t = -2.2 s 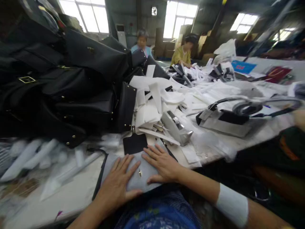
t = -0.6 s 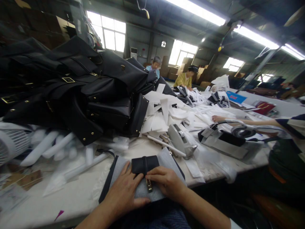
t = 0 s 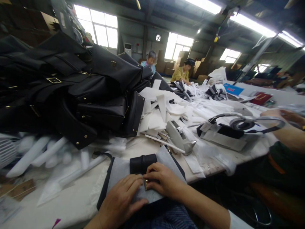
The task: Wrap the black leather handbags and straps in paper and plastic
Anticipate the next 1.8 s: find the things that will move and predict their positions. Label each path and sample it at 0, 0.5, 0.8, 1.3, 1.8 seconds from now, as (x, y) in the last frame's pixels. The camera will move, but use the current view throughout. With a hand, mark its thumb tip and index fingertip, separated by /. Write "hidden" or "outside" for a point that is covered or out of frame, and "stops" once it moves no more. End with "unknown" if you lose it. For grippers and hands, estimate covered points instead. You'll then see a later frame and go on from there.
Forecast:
left hand: (144, 200)/(144, 182) (145, 201)/(151, 187) (146, 201)/(152, 186) (144, 201)/(151, 188) (143, 196)/(149, 184)
right hand: (146, 188)/(142, 179) (150, 182)/(143, 179) (148, 180)/(147, 182) (153, 178)/(148, 177) (167, 177)/(161, 167)

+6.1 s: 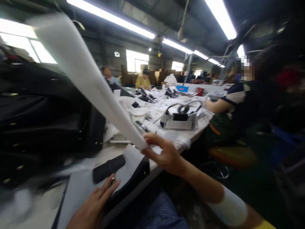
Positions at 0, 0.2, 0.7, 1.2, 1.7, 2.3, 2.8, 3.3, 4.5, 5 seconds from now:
black handbag with paper cover: hidden (107, 182) (109, 182) (108, 184) (107, 183) (106, 176) stops
long white foam roll: (91, 83) (112, 221) (100, 221) (111, 210) hidden hidden hidden hidden hidden hidden
rectangular white foam pad: (122, 142) (122, 142) (122, 142) (122, 142) (122, 142) (122, 142) (122, 142) (118, 131) (88, 167) (96, 168)
right hand: (138, 156)/(135, 144) (155, 175)/(149, 169) (127, 198)/(123, 197) (135, 190)/(124, 189) (132, 180)/(124, 179) (132, 177)/(122, 176) (125, 174)/(122, 169) (137, 134)/(134, 134) (116, 175)/(109, 172) (116, 177)/(109, 173)

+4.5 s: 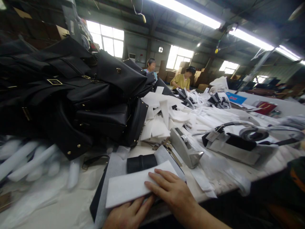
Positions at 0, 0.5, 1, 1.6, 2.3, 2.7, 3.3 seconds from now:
left hand: (128, 212)/(153, 195) (128, 210)/(151, 198) (137, 214)/(147, 200) (133, 199)/(151, 188) (134, 200)/(154, 190) (134, 197)/(155, 189) (131, 200)/(153, 188)
right hand: (156, 194)/(147, 183) (156, 197)/(147, 184) (152, 198)/(146, 186) (160, 207)/(155, 184) (166, 197)/(157, 185) (185, 193)/(189, 175) (190, 189)/(181, 182)

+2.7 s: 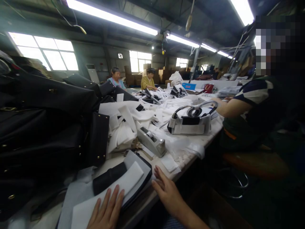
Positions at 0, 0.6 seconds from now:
left hand: (106, 214)/(124, 194) (101, 219)/(119, 194)
right hand: (154, 181)/(154, 164) (151, 177)/(146, 174)

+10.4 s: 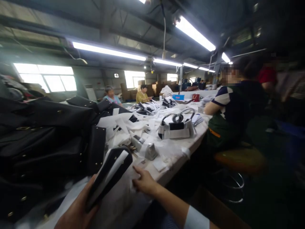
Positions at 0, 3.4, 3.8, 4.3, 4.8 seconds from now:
black handbag with paper cover: (108, 178) (109, 192) (111, 190) stops
rectangular white foam pad: (111, 172) (107, 195) (110, 190) (111, 188) (111, 193)
left hand: (92, 196)/(93, 176) (110, 209)/(122, 190) (109, 207)/(123, 187) (124, 206)/(129, 187) (124, 200)/(133, 182)
right hand: (133, 182)/(133, 165) (144, 174)/(141, 159) (141, 182)/(131, 180) (141, 186)/(133, 182) (147, 179)/(142, 171)

